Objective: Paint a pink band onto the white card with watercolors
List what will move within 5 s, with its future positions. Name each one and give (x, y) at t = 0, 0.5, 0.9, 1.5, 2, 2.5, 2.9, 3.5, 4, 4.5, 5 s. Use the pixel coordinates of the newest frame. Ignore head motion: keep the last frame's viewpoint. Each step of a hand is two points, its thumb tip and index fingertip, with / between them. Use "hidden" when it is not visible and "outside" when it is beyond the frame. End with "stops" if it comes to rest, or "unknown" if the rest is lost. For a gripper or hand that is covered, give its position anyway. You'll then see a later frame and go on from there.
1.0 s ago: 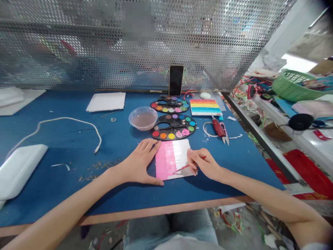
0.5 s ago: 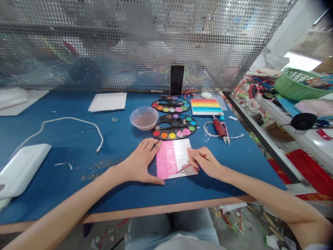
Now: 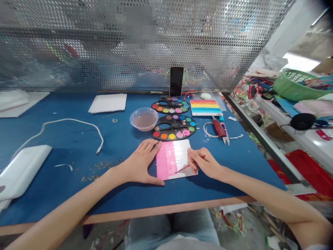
right hand: (188, 149)/(197, 169) (187, 151)/(194, 171) (184, 155)/(191, 174) (184, 156)/(191, 176) (185, 156)/(191, 176) (184, 155)/(194, 174) (187, 153)/(197, 172) (188, 151)/(199, 171) stops

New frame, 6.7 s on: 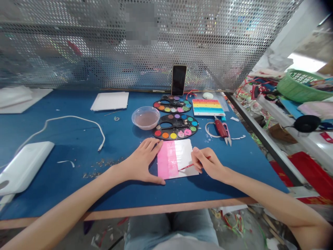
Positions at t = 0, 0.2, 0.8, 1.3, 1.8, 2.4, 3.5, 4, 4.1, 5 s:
thin red paintbrush: (193, 164) (191, 164) (191, 162) (191, 163) (187, 169) (186, 170) (191, 170) (203, 132) (201, 132) (199, 133)
right hand: (192, 149)/(200, 171) (192, 149)/(199, 170) (192, 147)/(199, 168) (191, 147)/(199, 168) (188, 155)/(195, 176) (187, 156)/(195, 177) (188, 154)/(199, 176) (203, 129)/(206, 142) (202, 127)/(205, 141) (198, 129)/(202, 142)

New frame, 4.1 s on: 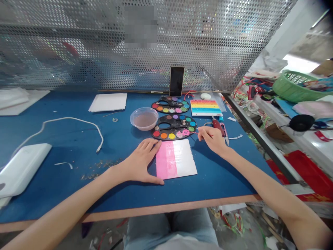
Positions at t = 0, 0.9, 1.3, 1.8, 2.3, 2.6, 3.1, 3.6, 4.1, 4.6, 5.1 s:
thin red paintbrush: (199, 132) (197, 133) (198, 131) (194, 142) (185, 165) (187, 165) (187, 166) (190, 164) (191, 165) (192, 166) (193, 167)
right hand: (200, 127)/(203, 141) (196, 129)/(200, 142) (197, 128)/(202, 142) (195, 132)/(196, 145) (182, 156)/(191, 173) (183, 157)/(194, 174) (183, 156)/(196, 174) (186, 153)/(198, 173) (186, 153)/(199, 174) stops

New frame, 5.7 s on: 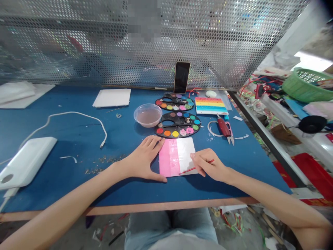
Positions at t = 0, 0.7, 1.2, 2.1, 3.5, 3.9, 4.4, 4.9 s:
thin red paintbrush: (197, 167) (190, 170) (192, 168) (192, 171) (191, 170) (189, 171) (195, 169) (196, 167)
right hand: (191, 155)/(204, 177) (186, 160)/(198, 181) (193, 154)/(193, 171) (185, 161)/(198, 178) (187, 160)/(198, 179) (186, 164)/(197, 181) (190, 156)/(202, 177) (189, 154)/(203, 176)

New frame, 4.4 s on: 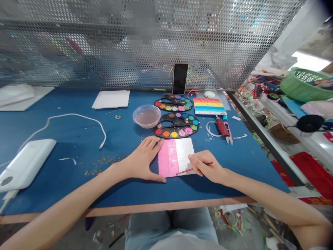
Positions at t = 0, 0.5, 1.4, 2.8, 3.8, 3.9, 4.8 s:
thin red paintbrush: (194, 169) (195, 167) (195, 154) (201, 140) (212, 131) (213, 129) (218, 132)
left hand: (164, 182)/(166, 140) (164, 182)/(166, 141) (165, 174)/(166, 136) (159, 181)/(161, 134) (165, 169)/(157, 133) (165, 169)/(157, 133) (169, 174)/(161, 134)
right hand: (189, 156)/(200, 177) (187, 155)/(202, 176) (205, 137)/(202, 155) (202, 125)/(205, 143) (214, 116)/(215, 129) (216, 115)/(216, 129) (226, 114)/(222, 130)

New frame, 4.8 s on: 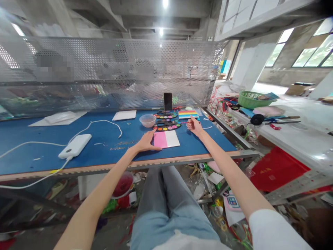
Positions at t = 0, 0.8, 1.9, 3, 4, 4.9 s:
thin red paintbrush: (189, 123) (192, 124) (193, 123) (191, 122) (154, 114) (153, 115)
left hand: (162, 148)/(157, 128) (159, 137)/(157, 129) (150, 119)/(152, 112) (126, 113)/(130, 113) (129, 116)/(135, 117) (129, 117)/(135, 117)
right hand: (190, 112)/(191, 121) (189, 112)/(192, 121) (191, 112)/(191, 120) (190, 112)/(189, 121) (151, 110)/(154, 119) (151, 108)/(153, 120)

